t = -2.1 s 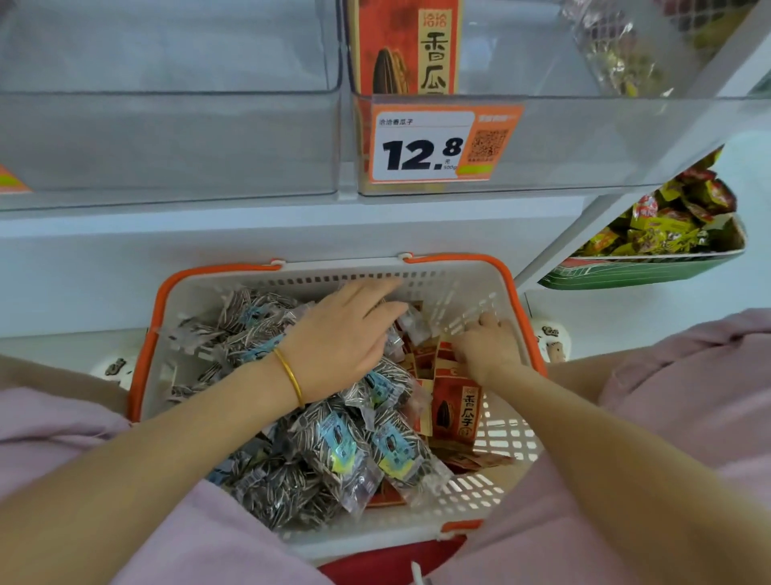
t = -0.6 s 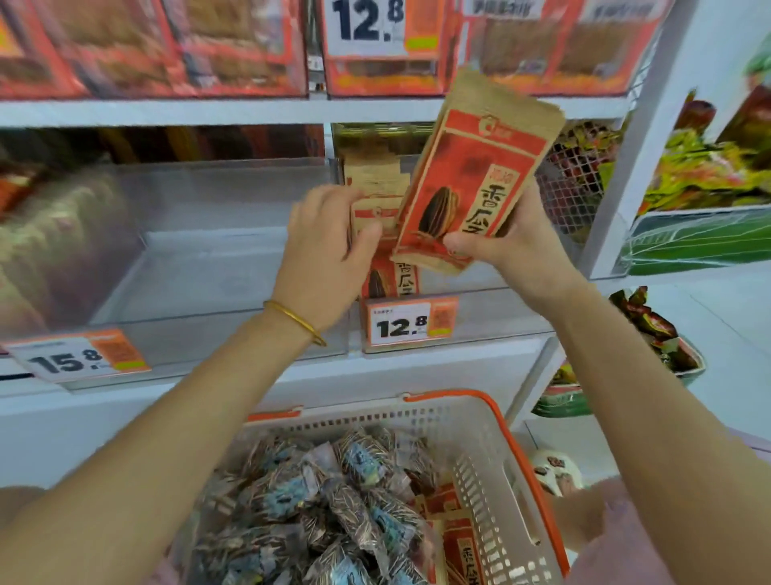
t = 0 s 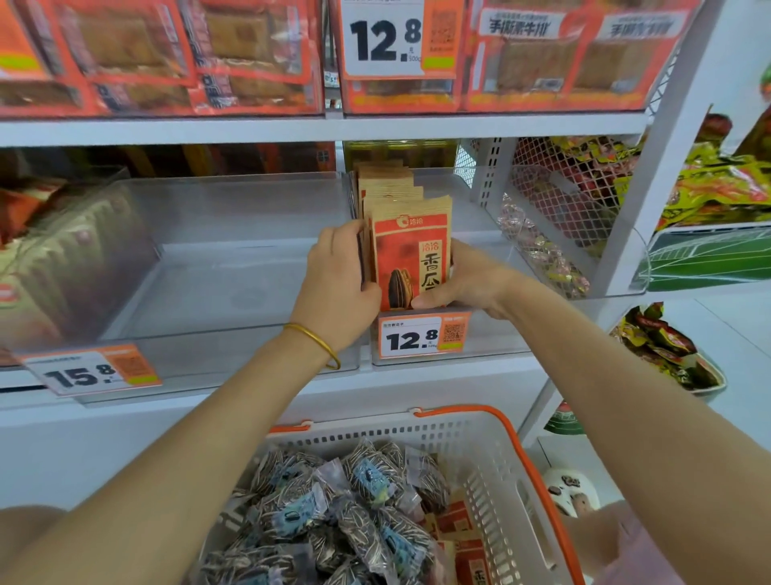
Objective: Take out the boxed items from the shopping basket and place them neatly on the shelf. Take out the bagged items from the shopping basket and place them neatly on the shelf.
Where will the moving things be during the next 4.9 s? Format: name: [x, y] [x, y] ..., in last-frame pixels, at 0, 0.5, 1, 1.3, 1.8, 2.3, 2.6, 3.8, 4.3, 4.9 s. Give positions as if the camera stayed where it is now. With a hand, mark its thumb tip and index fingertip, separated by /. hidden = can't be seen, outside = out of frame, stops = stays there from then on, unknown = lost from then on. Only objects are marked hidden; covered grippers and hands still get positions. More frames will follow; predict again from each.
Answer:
bunch of red and tan seed packets: [411, 256] [408, 267] [401, 268] [401, 268] [412, 273] stops
clear sunflower seed bag with blue label: hidden hidden hidden hidden [369, 480] [368, 487] [367, 484] [190, 276] [166, 263] [162, 263]
left hand: [380, 271]/[369, 221] [382, 255]/[374, 212] [375, 253]/[367, 208] [371, 261]/[359, 204] [335, 438]/[349, 428] [301, 507]/[287, 479] [301, 477]/[293, 449] [137, 313]/[150, 315] [137, 317]/[157, 322] [135, 316]/[155, 329]
right hand: [411, 309]/[410, 259] [391, 292]/[408, 256] [408, 302]/[400, 276] [401, 298]/[396, 277] [363, 519]/[380, 505] [372, 492]/[374, 475] [374, 482]/[357, 470] [187, 296]/[188, 264] [165, 274]/[170, 226] [154, 265]/[165, 229]

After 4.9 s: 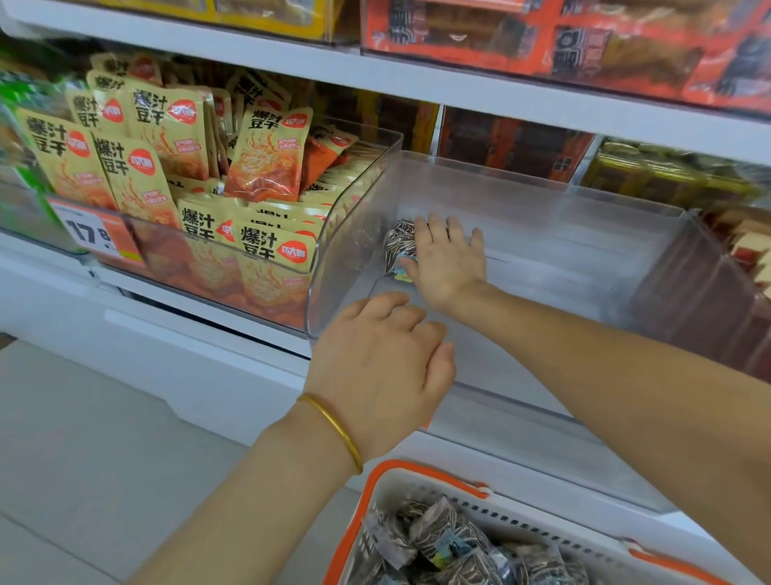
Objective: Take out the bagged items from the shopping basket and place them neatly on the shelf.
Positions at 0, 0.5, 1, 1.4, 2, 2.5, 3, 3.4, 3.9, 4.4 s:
clear sunflower seed bag with blue label: [402, 250] [419, 248] stops
clear sunflower seed bag with blue label: [443, 531] [443, 531] [443, 531] [443, 531] [463, 539] [448, 544] [454, 554] [457, 560] [518, 349] hidden
clear sunflower seed bag with blue label: outside outside outside [469, 582] outside outside outside outside [682, 404] [427, 313]
left hand: [441, 342]/[428, 349] [439, 364]/[458, 342] [420, 548]/[428, 539] [400, 533]/[414, 522] [479, 523]/[484, 500] [462, 496]/[469, 496] [473, 499]/[474, 509] [493, 511]/[497, 529] [425, 303]/[435, 303] [408, 331]/[418, 321]
right hand: [403, 252]/[421, 214] [473, 273]/[457, 249] [520, 569]/[502, 552] outside/[464, 500] outside/[532, 539] outside/[550, 544] outside/[544, 550] outside/[531, 565] [664, 334]/[599, 302] [383, 306]/[404, 259]

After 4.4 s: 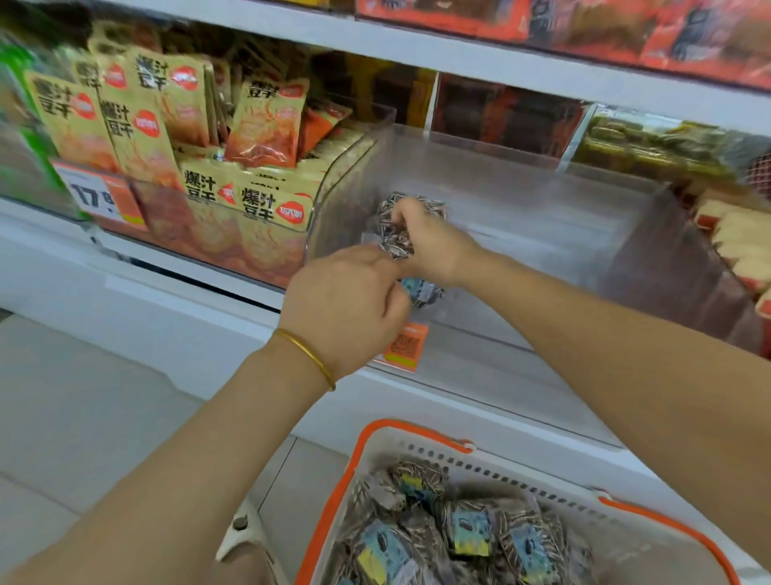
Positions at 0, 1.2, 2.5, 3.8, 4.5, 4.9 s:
clear sunflower seed bag with blue label: [467, 528] [467, 528] [434, 518] [485, 500] [492, 208] hidden
clear sunflower seed bag with blue label: [530, 545] [530, 545] [531, 522] [541, 555] [515, 224] [389, 266]
left hand: [396, 277]/[406, 275] [444, 395]/[457, 379] [429, 442]/[429, 445] [448, 567]/[491, 500] [384, 264]/[396, 226] [363, 289]/[366, 280]
right hand: [375, 268]/[395, 226] [545, 370]/[518, 349] [530, 509]/[528, 495] outside/[504, 510] [506, 243]/[519, 174] [390, 291]/[388, 241]

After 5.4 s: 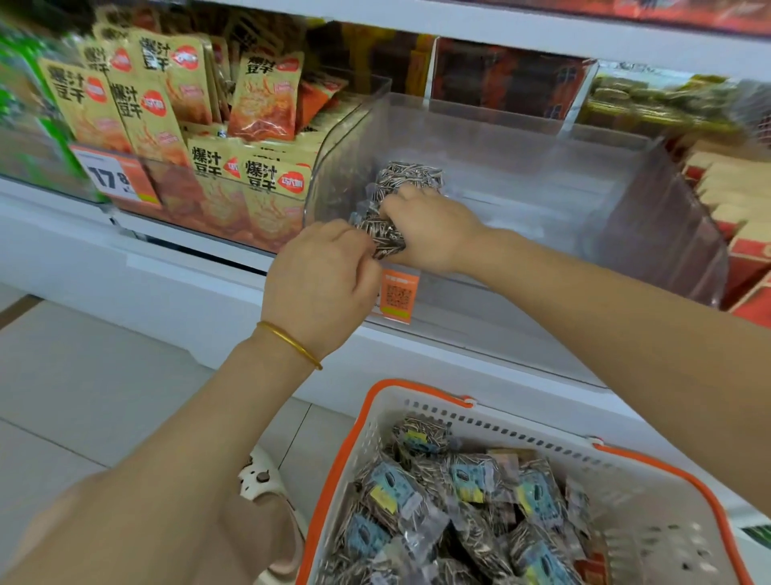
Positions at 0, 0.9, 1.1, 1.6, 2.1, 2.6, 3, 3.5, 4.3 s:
clear sunflower seed bag with blue label: [383, 232] [396, 256] stops
clear sunflower seed bag with blue label: [398, 495] [398, 495] [410, 515] [418, 511] [456, 439] [413, 213] [400, 301] stops
clear sunflower seed bag with blue label: [472, 478] [472, 478] [495, 487] [520, 504] [545, 509] [474, 236] [436, 229] [526, 213] [486, 201]
left hand: [363, 251]/[364, 257] [391, 510]/[396, 452] [392, 516]/[392, 456] [420, 501]/[416, 462] [484, 427]/[487, 399] [327, 204]/[340, 178] [326, 236]/[350, 193] [398, 235]/[374, 245] [445, 243]/[457, 225]
right hand: [370, 256]/[382, 209] [459, 557]/[470, 491] [502, 503]/[514, 467] [534, 474]/[506, 469] [560, 529]/[516, 448] [436, 218]/[445, 208] [412, 232]/[396, 226] [500, 211]/[511, 209] [494, 194]/[504, 168]

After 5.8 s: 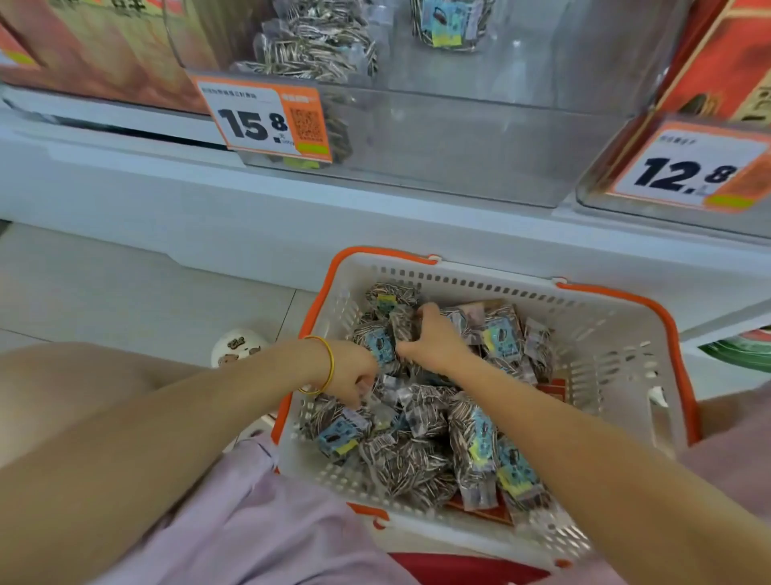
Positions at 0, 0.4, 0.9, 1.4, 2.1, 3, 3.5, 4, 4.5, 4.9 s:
clear sunflower seed bag with blue label: [340, 429] [369, 366] [387, 345] [390, 327] [394, 232] [427, 63] [437, 17] stops
clear sunflower seed bag with blue label: [406, 328] [446, 317] [456, 323] [480, 306] [474, 261] [420, 45] [435, 54] stops
clear sunflower seed bag with blue label: [424, 408] [424, 408] [424, 408] [424, 408] [424, 408] [424, 408] [424, 408] [424, 408] [433, 397] [421, 388]
clear sunflower seed bag with blue label: [509, 393] [509, 393] [509, 393] [509, 393] [509, 393] [509, 393] [509, 393] [509, 393] [504, 375] [507, 354]
left hand: [358, 402]/[358, 391] [392, 313]/[386, 319] [427, 302]/[396, 308] [391, 320]/[394, 290] [396, 153]/[421, 129] [332, 33]/[355, 38] [326, 27]/[346, 8] [410, 300]/[409, 305] [444, 416]/[441, 372] [432, 374]/[421, 356]
right hand: [394, 342]/[416, 316] [435, 310]/[435, 303] [429, 334]/[448, 306] [463, 312]/[476, 273] [489, 285]/[447, 209] [429, 60]/outside outside [511, 332]/[498, 326] [496, 379]/[510, 349] [496, 337]/[514, 320]

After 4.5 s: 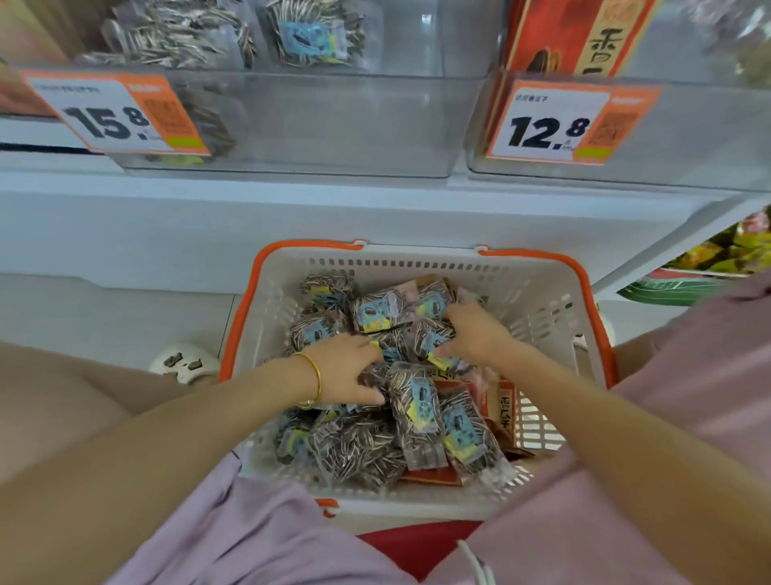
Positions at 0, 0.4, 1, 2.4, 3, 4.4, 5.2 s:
clear sunflower seed bag with blue label: [373, 380] [359, 373] [343, 301] [257, 32] [291, 36] [312, 35] [312, 35]
clear sunflower seed bag with blue label: [443, 347] [440, 327] [409, 304] [323, 5] [318, 78] [311, 76] [311, 76]
clear sunflower seed bag with blue label: [298, 382] [298, 382] [298, 382] [298, 382] [298, 382] [309, 383] [327, 321]
clear sunflower seed bag with blue label: [417, 410] [417, 410] [417, 410] [417, 410] [417, 410] [413, 399] [420, 342]
left hand: [385, 397]/[381, 354] [368, 358]/[358, 342] [323, 292]/[352, 305] outside [176, 44]/[201, 60] [289, 394]/[302, 347] [320, 322]/[318, 289]
right hand: [433, 352]/[445, 322] [423, 312]/[442, 293] [406, 293]/[398, 283] outside [298, 95]/[301, 6] [394, 398]/[409, 359] [420, 334]/[405, 298]

